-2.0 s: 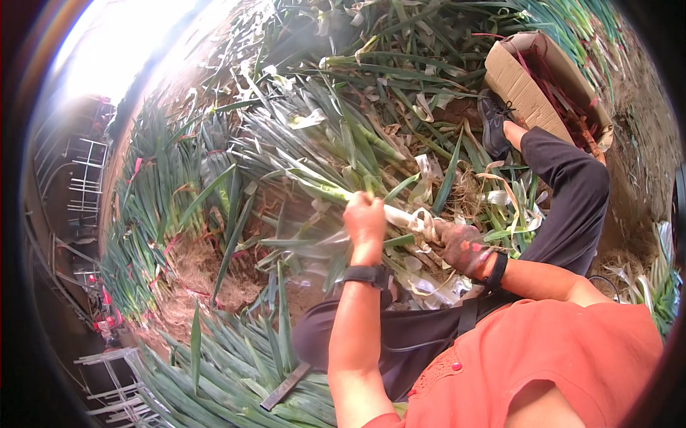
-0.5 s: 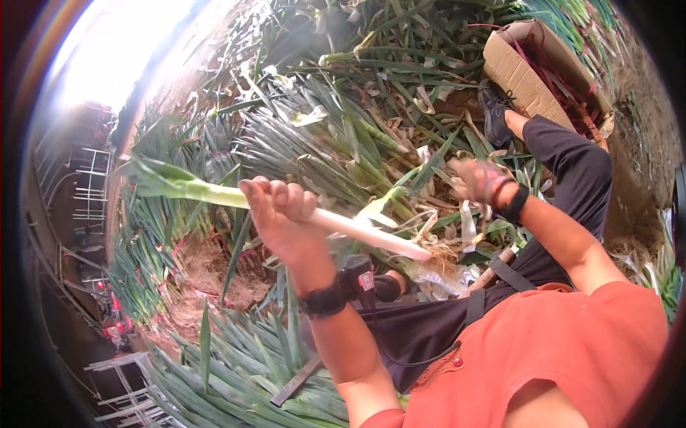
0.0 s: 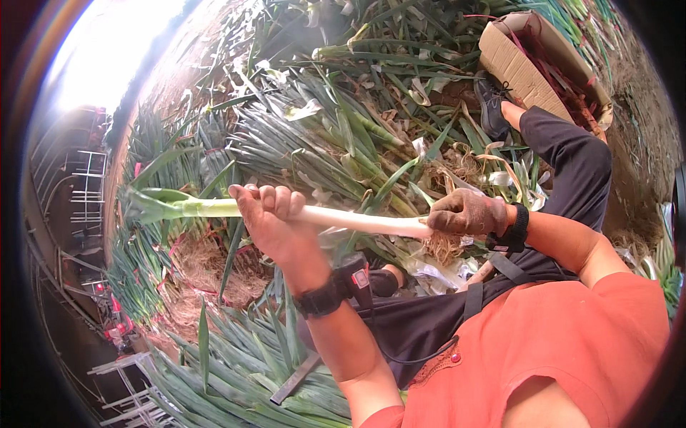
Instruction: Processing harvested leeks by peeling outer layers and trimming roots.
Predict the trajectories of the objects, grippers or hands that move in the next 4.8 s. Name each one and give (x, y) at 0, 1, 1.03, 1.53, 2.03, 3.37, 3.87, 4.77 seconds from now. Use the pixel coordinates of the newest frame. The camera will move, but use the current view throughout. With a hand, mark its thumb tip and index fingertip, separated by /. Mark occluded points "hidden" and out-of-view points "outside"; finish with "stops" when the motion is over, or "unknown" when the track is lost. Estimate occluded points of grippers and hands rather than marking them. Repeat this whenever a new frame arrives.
peeled leek with short-looking leaves: (300, 213) (287, 199) (292, 198) (633, 117) hidden hidden hidden hidden
thick leek with bushy roots: hidden hidden hidden hidden hidden (375, 130) (375, 130) (427, 96)
handful of leek peelings: hidden hidden hidden hidden (530, 206) (464, 146) hidden hidden
left hand: (234, 185)/(256, 193) (261, 179)/(279, 189) (274, 175)/(293, 186) (367, 135)/(375, 133) (351, 139)/(358, 137) (375, 207)/(375, 199) (371, 228)/(370, 216) (407, 208)/(402, 202)
right hand: (429, 217)/(433, 232) (374, 210)/(371, 194) (356, 230)/(353, 212) (637, 132)/(625, 114) (644, 334)/(639, 340) (452, 120)/(449, 117) (371, 44)/(377, 41) (492, 153)/(482, 144)

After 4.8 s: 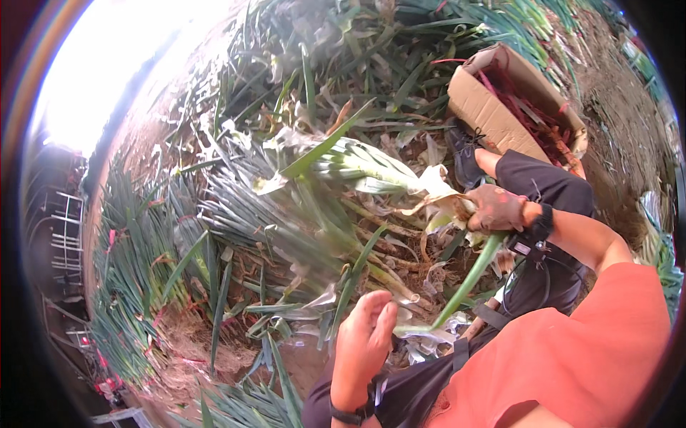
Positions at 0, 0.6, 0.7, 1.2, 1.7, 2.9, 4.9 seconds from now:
thick leek with bushy roots: (402, 180) (415, 249) (363, 248) (246, 320) (322, 289) (357, 284) (356, 227)
left hand: (392, 308)/(386, 299) (387, 226)/(381, 212) (323, 233)/(320, 223) (206, 317)/(212, 306) (294, 269)/(300, 258) (345, 278)/(364, 267) (435, 256)/(438, 253)
right hand: (472, 226)/(461, 215) (508, 313)/(493, 285) (482, 307)/(469, 275) (482, 263)/(481, 260) (439, 330)/(424, 296) (446, 304)/(447, 305) (458, 263)/(452, 264)

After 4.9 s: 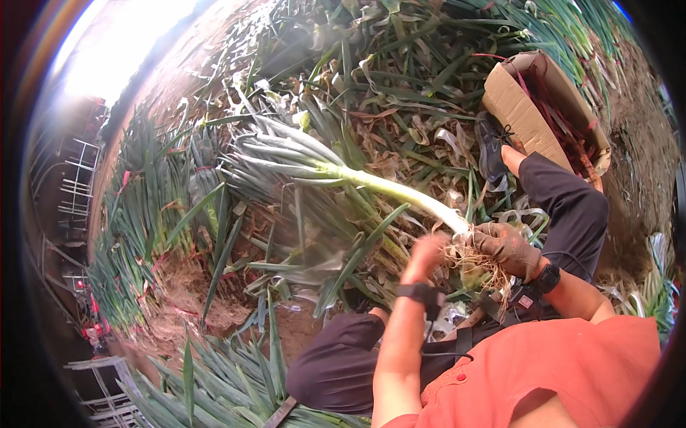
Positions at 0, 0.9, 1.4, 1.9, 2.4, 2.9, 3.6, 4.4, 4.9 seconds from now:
thick leek with bushy roots: (381, 185) (371, 207) (364, 213) (360, 222) (362, 228) (360, 228) (346, 232) (336, 231) (351, 235)
left hand: (447, 238)/(450, 237) (429, 197)/(428, 192) (362, 218)/(373, 214) (360, 219)/(370, 218) (351, 218)/(363, 217) (351, 217)/(367, 222) (338, 219)/(352, 226) (332, 218)/(343, 225) (345, 220)/(355, 230)
right hand: (472, 241)/(466, 243) (464, 251)/(461, 235) (432, 253)/(427, 236) (432, 262)/(420, 261) (483, 292)/(467, 290) (431, 252)/(431, 270) (405, 259)/(426, 239) (484, 248)/(483, 222) (413, 266)/(403, 261)

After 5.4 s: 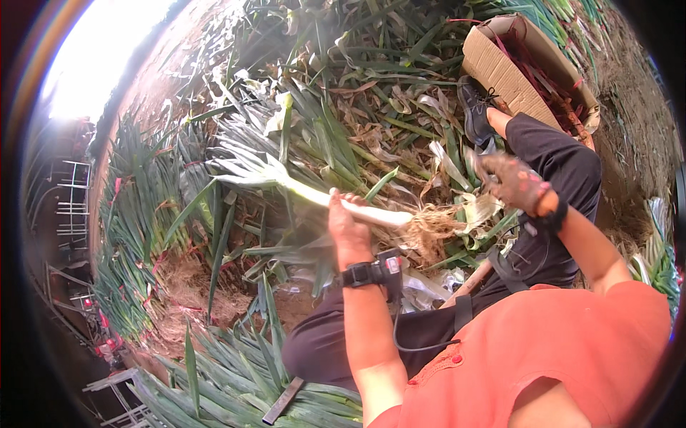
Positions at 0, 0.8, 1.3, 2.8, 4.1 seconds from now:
thick leek with bushy roots: (332, 202) (388, 223) (309, 238) (222, 240) (650, 320)
left hand: (333, 189)/(341, 197) (309, 188)/(316, 195) (195, 208)/(208, 212) (87, 259)/(100, 267) (605, 107)/(588, 97)
right hand: (488, 183)/(482, 166) (513, 242)/(516, 229) (471, 187)/(456, 169) (456, 192)/(458, 174) (650, 309)/(647, 308)

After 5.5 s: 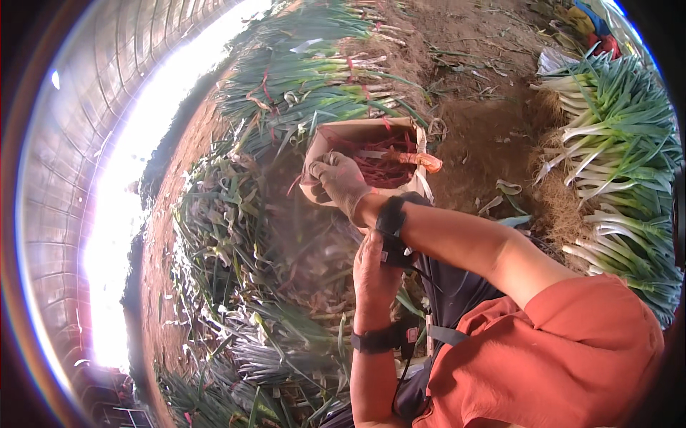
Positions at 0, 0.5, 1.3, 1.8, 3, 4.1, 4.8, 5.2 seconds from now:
slender leek with broad leaves: hidden hidden hidden hidden hidden (306, 322) (322, 316) (276, 313)
left hand: (371, 234)/(388, 220) (368, 246)/(391, 238) (284, 311)/(288, 305) (281, 329)/(282, 326) (282, 328)/(275, 331) (255, 381)/(250, 378) (269, 405)/(269, 390) (280, 368)/(286, 361)
right hand: (314, 165)/(310, 168) (313, 182)/(311, 174) (304, 349)/(287, 332) (329, 386)/(316, 375) (348, 375)/(332, 381) (333, 327)/(333, 325) (358, 314)/(359, 307) (325, 316)/(333, 317)

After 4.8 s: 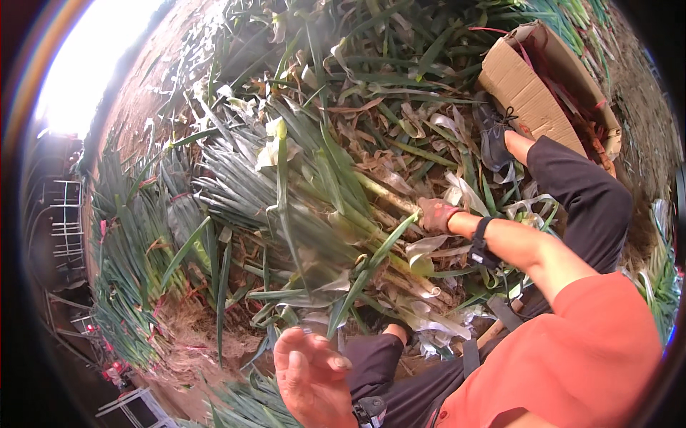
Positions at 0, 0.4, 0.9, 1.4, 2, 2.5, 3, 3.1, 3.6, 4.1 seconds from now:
slender leek with broad leaves: (375, 188) (475, 201) (411, 301) (330, 307) (273, 394) (288, 380) (269, 382) (272, 377) (276, 360) (278, 370)
long green outer leek leaf: hidden hidden hidden hidden (417, 187) (405, 343) stops
left hand: (283, 367)/(298, 335) (350, 297)/(359, 278) (318, 278)/(336, 265) (306, 322)/(297, 304) (208, 424)/(193, 412) (235, 405)/(221, 391) (211, 405)/(201, 395) (214, 405)/(203, 394) (201, 395)/(196, 381) (182, 396)/(195, 387)
right hand: (421, 221)/(424, 212) (546, 275)/(533, 275) (533, 350)/(524, 333) (380, 315)/(369, 296) (498, 175)/(500, 171) (339, 391)/(320, 349) (500, 187)/(503, 173) (496, 194)/(500, 167) (385, 318)/(400, 303) (393, 330)/(390, 307)

